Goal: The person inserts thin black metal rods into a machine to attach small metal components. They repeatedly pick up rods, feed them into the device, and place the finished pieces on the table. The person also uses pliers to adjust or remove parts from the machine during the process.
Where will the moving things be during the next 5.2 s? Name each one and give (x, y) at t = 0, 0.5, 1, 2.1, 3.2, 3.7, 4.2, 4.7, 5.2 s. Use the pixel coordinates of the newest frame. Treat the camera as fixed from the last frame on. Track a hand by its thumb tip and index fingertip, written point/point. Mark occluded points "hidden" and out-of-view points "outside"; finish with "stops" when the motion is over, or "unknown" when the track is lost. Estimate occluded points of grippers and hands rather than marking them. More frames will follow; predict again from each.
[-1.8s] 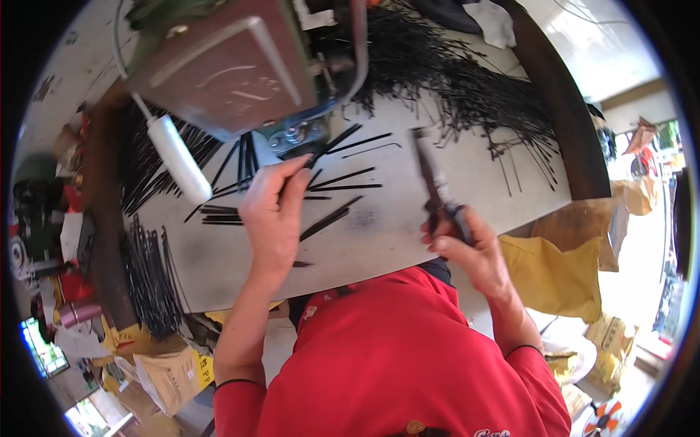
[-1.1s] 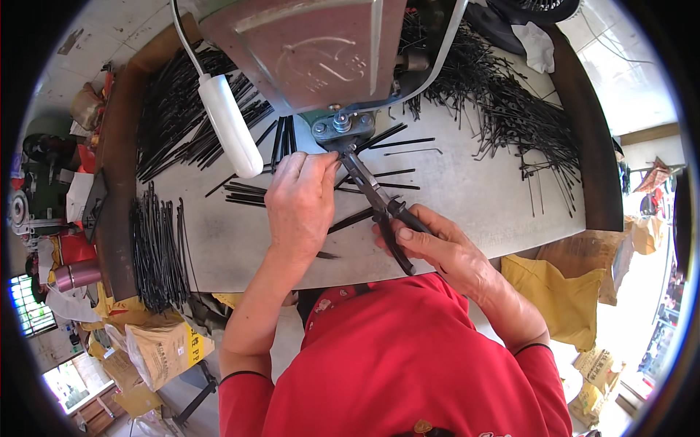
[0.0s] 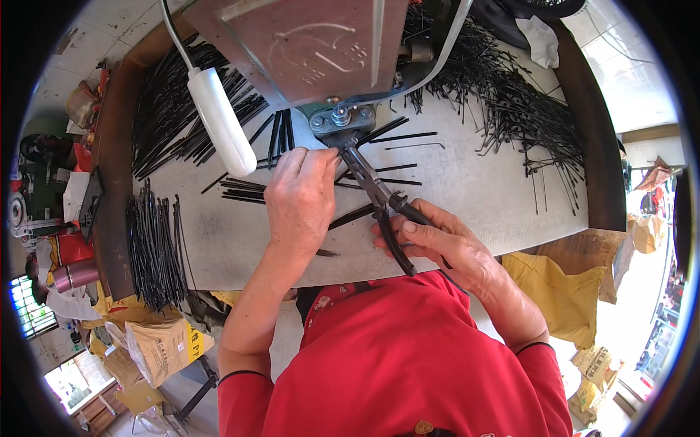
black-handled pliers: (382, 198) (393, 200) (406, 204) (524, 217) stops
small metal snips: hidden hidden hidden hidden (378, 190) (378, 174) (389, 164) (397, 164) (366, 203)
short black rod piece: hidden hidden (354, 159) (321, 160) (357, 187) (355, 173) (359, 159) (366, 161) (332, 177)
left hand: (334, 160)/(331, 155) (333, 167)/(330, 162) (347, 168)/(343, 164) (318, 171)/(328, 157) (354, 174)/(361, 161) (354, 170)/(359, 157) (354, 166)/(357, 152) (360, 172)/(363, 158) (344, 187)/(344, 183)
right hand: (406, 224)/(391, 224) (406, 235)/(409, 217) (430, 240)/(426, 212) (401, 108)/(398, 92) (386, 208)/(395, 213) (386, 189)/(395, 190) (397, 174)/(404, 174) (412, 172)/(416, 181) (370, 215)/(378, 218)

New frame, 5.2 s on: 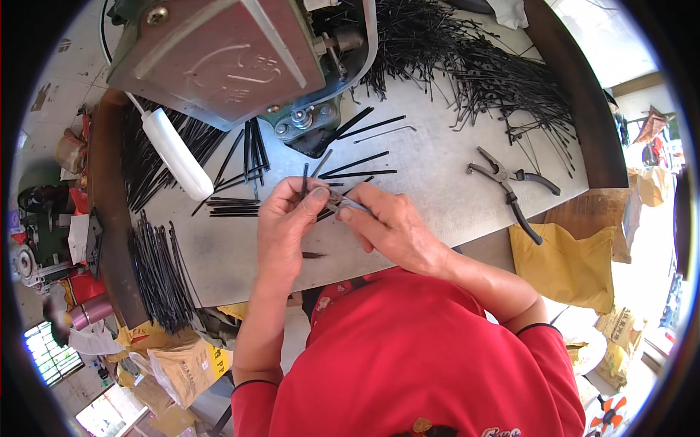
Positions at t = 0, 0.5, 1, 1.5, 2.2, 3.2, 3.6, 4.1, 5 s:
small metal snips: (342, 202) (247, 132) hidden hidden hidden hidden hidden hidden hidden
left hand: (318, 191)/(319, 186) (248, 126)/(244, 128) (263, 106)/(270, 102) (282, 152)/(276, 139) (287, 150)/(280, 145) stops
right hand: (347, 213)/(358, 215) (407, 135)/(412, 130) (415, 126)/(416, 123) (423, 122)/(418, 115) (431, 114)/(421, 109) stops

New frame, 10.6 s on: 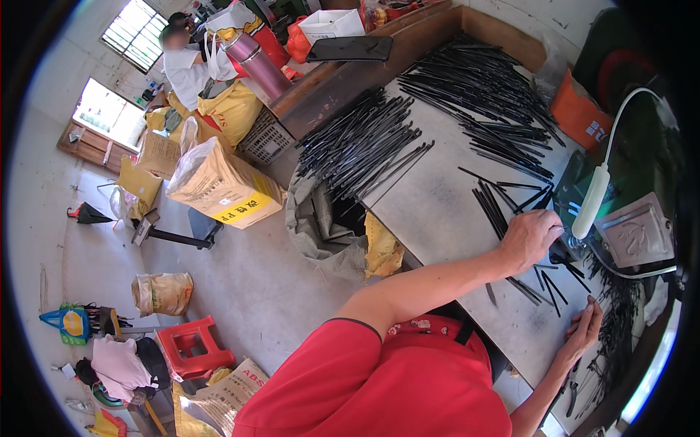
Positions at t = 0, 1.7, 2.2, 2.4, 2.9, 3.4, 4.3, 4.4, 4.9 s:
right hand: (592, 307)/(590, 298) (592, 306)/(589, 298) (591, 306)/(589, 298) (591, 307)/(590, 297) (591, 307)/(589, 297) (584, 305)/(584, 296) (569, 262)/(573, 258) stops

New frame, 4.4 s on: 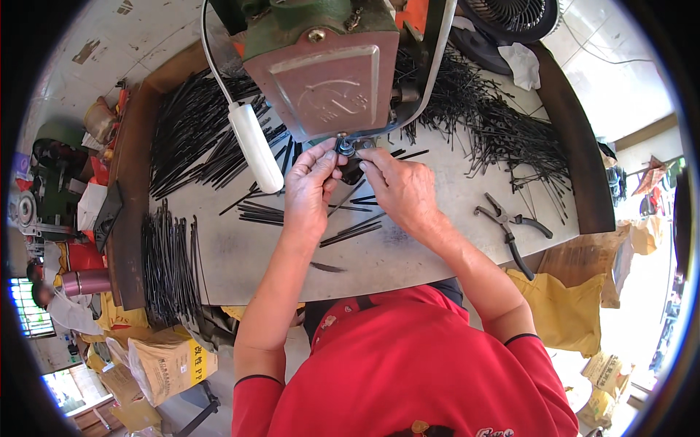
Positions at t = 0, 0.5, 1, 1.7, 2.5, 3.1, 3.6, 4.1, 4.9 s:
left hand: (333, 154)/(335, 142) (336, 154)/(338, 144) (340, 158)/(340, 146) (340, 158)/(340, 146) (339, 157)/(340, 147) (340, 159)/(341, 148) (340, 159)/(342, 149) (339, 157)/(341, 148) (369, 202)/(369, 191)
right hand: (366, 166)/(368, 157) (366, 167)/(368, 158) (368, 168)/(369, 156) (368, 169)/(367, 158) (371, 177)/(366, 159) (371, 174)/(366, 155) (367, 172)/(365, 159) (368, 167)/(366, 160) (414, 189)/(413, 182)

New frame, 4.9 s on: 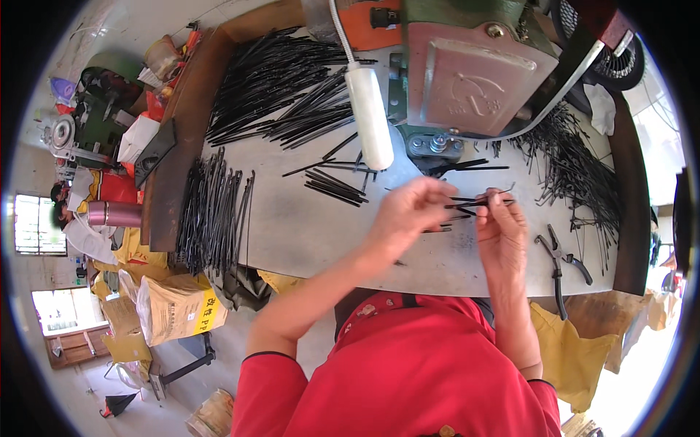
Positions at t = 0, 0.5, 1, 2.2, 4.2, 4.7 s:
thin hooked wire: (494, 194) (483, 193) (471, 192) (453, 173) (451, 181) hidden
long black metal rod: hidden hidden (374, 188) (410, 201) (427, 212) (427, 214)
left hand: (445, 203)/(447, 192) (344, 111)/(341, 105) (408, 140)/(404, 127) (428, 150)/(427, 138) (434, 165)/(425, 152) (436, 182)/(432, 174)
right hand: (491, 203)/(491, 195) (460, 238)/(463, 230) (471, 182)/(455, 181) (449, 162)/(440, 162) (446, 159)/(443, 164) (436, 163)/(434, 158)

